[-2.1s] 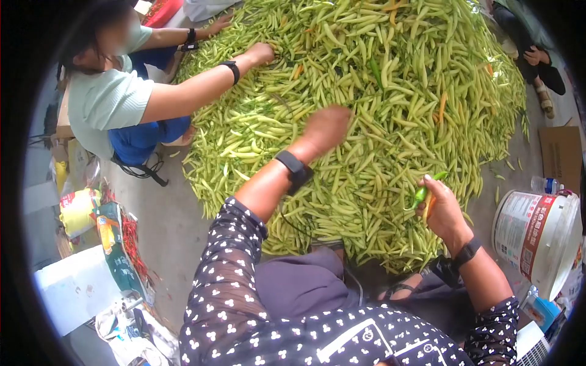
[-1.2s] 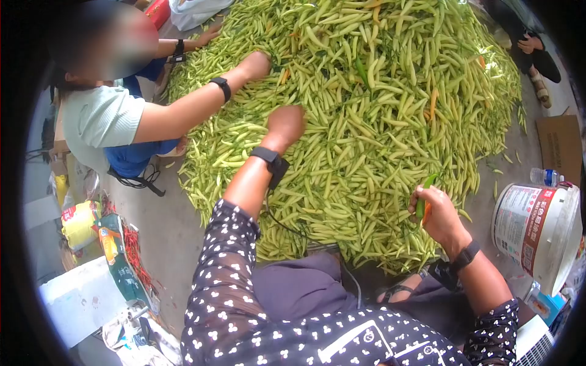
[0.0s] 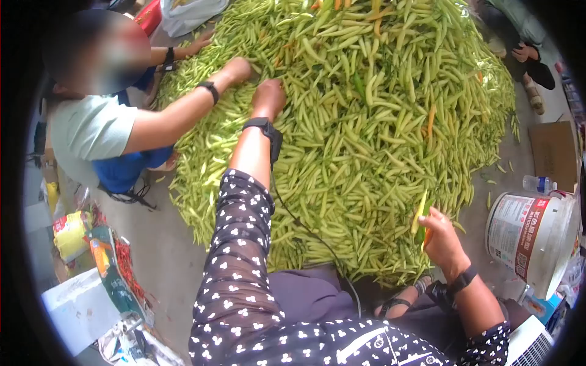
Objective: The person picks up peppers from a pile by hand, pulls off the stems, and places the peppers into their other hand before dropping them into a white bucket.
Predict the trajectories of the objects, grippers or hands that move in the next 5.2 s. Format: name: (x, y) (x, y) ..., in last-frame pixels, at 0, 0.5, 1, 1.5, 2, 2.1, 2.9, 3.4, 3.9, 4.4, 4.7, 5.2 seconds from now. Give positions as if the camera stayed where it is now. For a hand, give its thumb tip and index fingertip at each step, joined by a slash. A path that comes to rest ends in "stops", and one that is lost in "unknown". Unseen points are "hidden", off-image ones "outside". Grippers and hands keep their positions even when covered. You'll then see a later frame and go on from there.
bunch of green, yellow and orange peppers: (423, 224) (422, 218) (433, 235) (427, 223) (430, 221) (428, 219) (424, 222) (435, 230) (435, 223) (436, 225) (434, 226) (428, 227)
yellow-orange pepper: hidden hidden (314, 131) (422, 210) (425, 220) (424, 219) (416, 225) (427, 236) (426, 231) (427, 233) (425, 236) (424, 237)
left hand: (281, 88)/(281, 84) (291, 84)/(289, 84) (319, 119)/(318, 119) (415, 228)/(415, 223) (422, 214)/(422, 212) (383, 167)/(390, 161) (387, 180)/(389, 179) (367, 190)/(373, 188) (423, 218)/(431, 208) (344, 129)/(339, 125) (394, 162)/(390, 161) (365, 169)/(366, 140)
right hand: (421, 220)/(416, 212) (421, 220)/(416, 212) (431, 234)/(426, 227) (420, 216)/(416, 205) (419, 221)/(417, 211) (418, 222)/(417, 211) (419, 216)/(417, 205) (428, 224)/(426, 217) (430, 213)/(425, 208) (430, 217)/(428, 214) (429, 217)/(427, 214) (425, 219)/(423, 212)

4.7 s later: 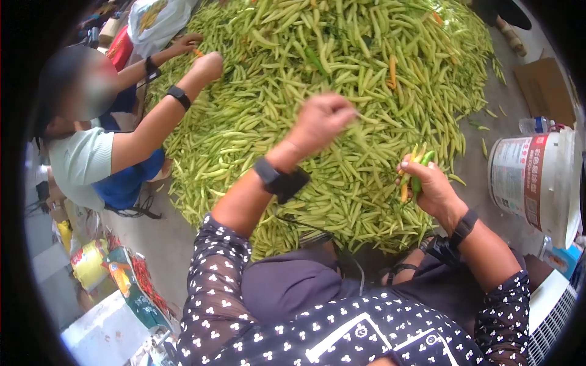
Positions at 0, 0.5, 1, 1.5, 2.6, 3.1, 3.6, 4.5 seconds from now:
bunch of green, yellow and orange peppers: (413, 173) (408, 175) (396, 170) (345, 164) (327, 175) (306, 187) (320, 177) (321, 176)
left hand: (352, 114)/(350, 115) (334, 132)/(329, 104) (189, 165)/(182, 161) (308, 144)/(306, 143) (210, 186)/(208, 173) (258, 206)/(244, 188) (237, 258)/(226, 249) (275, 264)/(265, 248)
right hand: (404, 163)/(404, 161) (401, 167)/(399, 161) (392, 162)/(391, 159) (338, 159)/(338, 157) (314, 174)/(308, 160) (291, 185)/(285, 177) (305, 174)/(298, 165) (308, 173)/(300, 164)

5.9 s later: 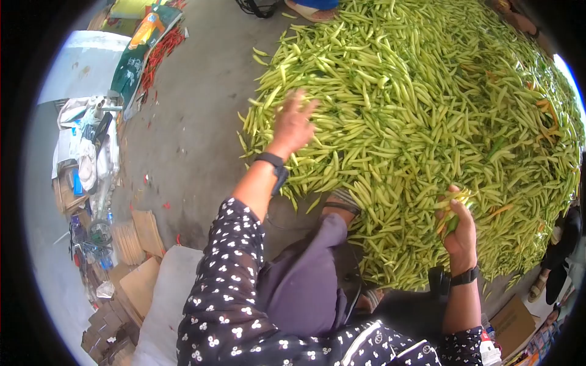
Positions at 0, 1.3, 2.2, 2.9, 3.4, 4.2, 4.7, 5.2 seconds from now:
bunch of green, yellow and orange peppers: (452, 209) (451, 211) (445, 200) (436, 219) (450, 283) (423, 217) (437, 246) (448, 257)
left hand: (311, 123)/(317, 101) (263, 108)/(248, 95) (291, 127)/(279, 103) (282, 164)/(280, 160) (235, 92)/(232, 90) (416, 209)/(420, 197) (411, 56)/(408, 32) (324, 128)/(340, 115)
right hand: (454, 201)/(450, 187) (454, 204)/(451, 189) (448, 190)/(443, 178) (438, 214)/(433, 194) (458, 275)/(460, 263) (427, 204)/(425, 196) (445, 239)/(446, 231) (458, 250)/(459, 240)

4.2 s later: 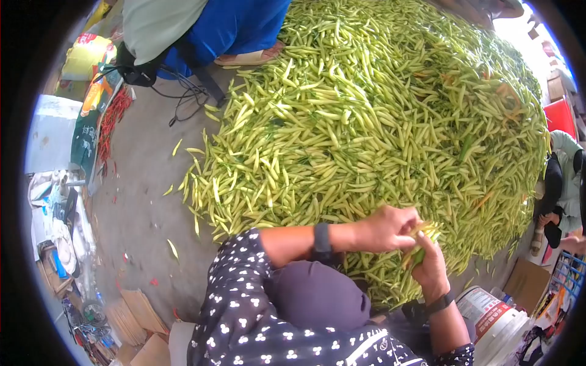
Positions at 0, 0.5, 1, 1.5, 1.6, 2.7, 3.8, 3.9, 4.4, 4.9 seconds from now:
bunch of green, yellow and orange peppers: (419, 242) (439, 261) (451, 266) (520, 346) (511, 359) hidden hidden hidden hidden hidden
left hand: (414, 240)/(413, 228) (369, 83)/(362, 56) (298, 181)/(311, 163) (299, 178)/(315, 158) (307, 171)/(322, 152) (341, 146)/(338, 118) (337, 202)/(352, 184) (319, 203)/(333, 184) (313, 110)/(311, 108) (411, 258)/(406, 251)
right hand: (420, 230)/(415, 222) (444, 253)/(442, 245) (459, 257)/(456, 247) (521, 353)/(520, 351) (516, 359)/(515, 358) (531, 285)/(531, 271) (445, 267)/(441, 262) (448, 268)/(444, 264) (442, 273)/(439, 268) (428, 258)/(422, 250)

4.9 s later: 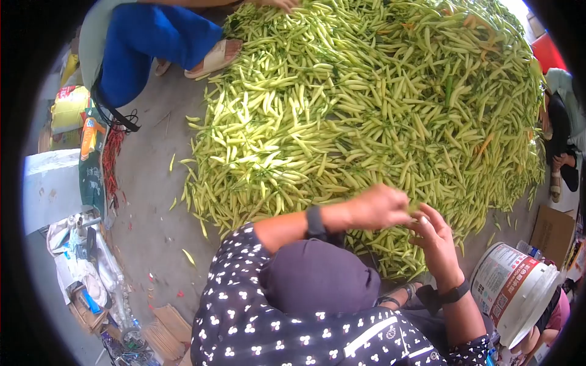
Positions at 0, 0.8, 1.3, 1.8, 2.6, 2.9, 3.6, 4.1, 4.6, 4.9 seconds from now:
small bunch of pale green peppers: (412, 216) (430, 228) (438, 225) (449, 240) (454, 246) (466, 250) (469, 251) (465, 252) (445, 239) (460, 243)
left hand: (407, 220)/(401, 212) (357, 68)/(358, 53) (323, 77)/(323, 60) (252, 121)/(254, 101) (287, 140)/(298, 119) (239, 147)/(239, 122) (354, 206)/(374, 210) (311, 119)/(299, 119) (435, 246)/(431, 245) (397, 231)/(417, 222)
right hand: (425, 217)/(418, 209) (445, 211)/(434, 211) (453, 205)/(440, 204) (464, 221)/(452, 222) (470, 227)/(458, 226) (483, 230)/(471, 228) (484, 230)/(473, 230) (479, 233)/(468, 231) (458, 229)/(447, 229) (471, 229)/(463, 230)

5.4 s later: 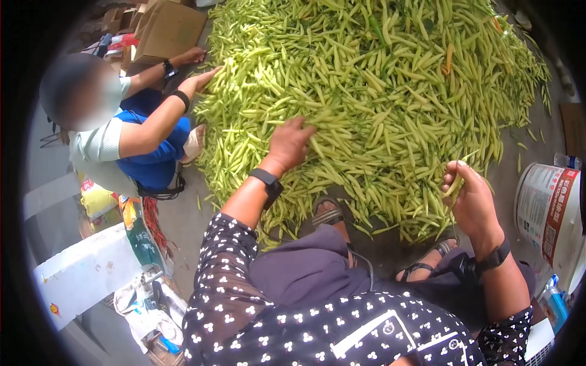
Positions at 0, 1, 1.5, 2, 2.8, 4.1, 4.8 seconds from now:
small bunch of pale green peppers: (454, 186) (444, 176) (440, 177) (441, 174) (448, 183) (459, 189) (419, 176)
left hand: (303, 143)/(314, 133) (273, 105)/(269, 83) (243, 104)/(243, 93) (246, 126)/(256, 116) (212, 143)/(197, 131) (235, 114)/(234, 106) (370, 142)/(371, 133)
right hand: (460, 164)/(450, 167) (448, 152)/(439, 157) (445, 154)/(436, 158) (446, 150)/(436, 155) (455, 157)/(445, 163) (467, 166)/(456, 169) (413, 165)/(410, 165)

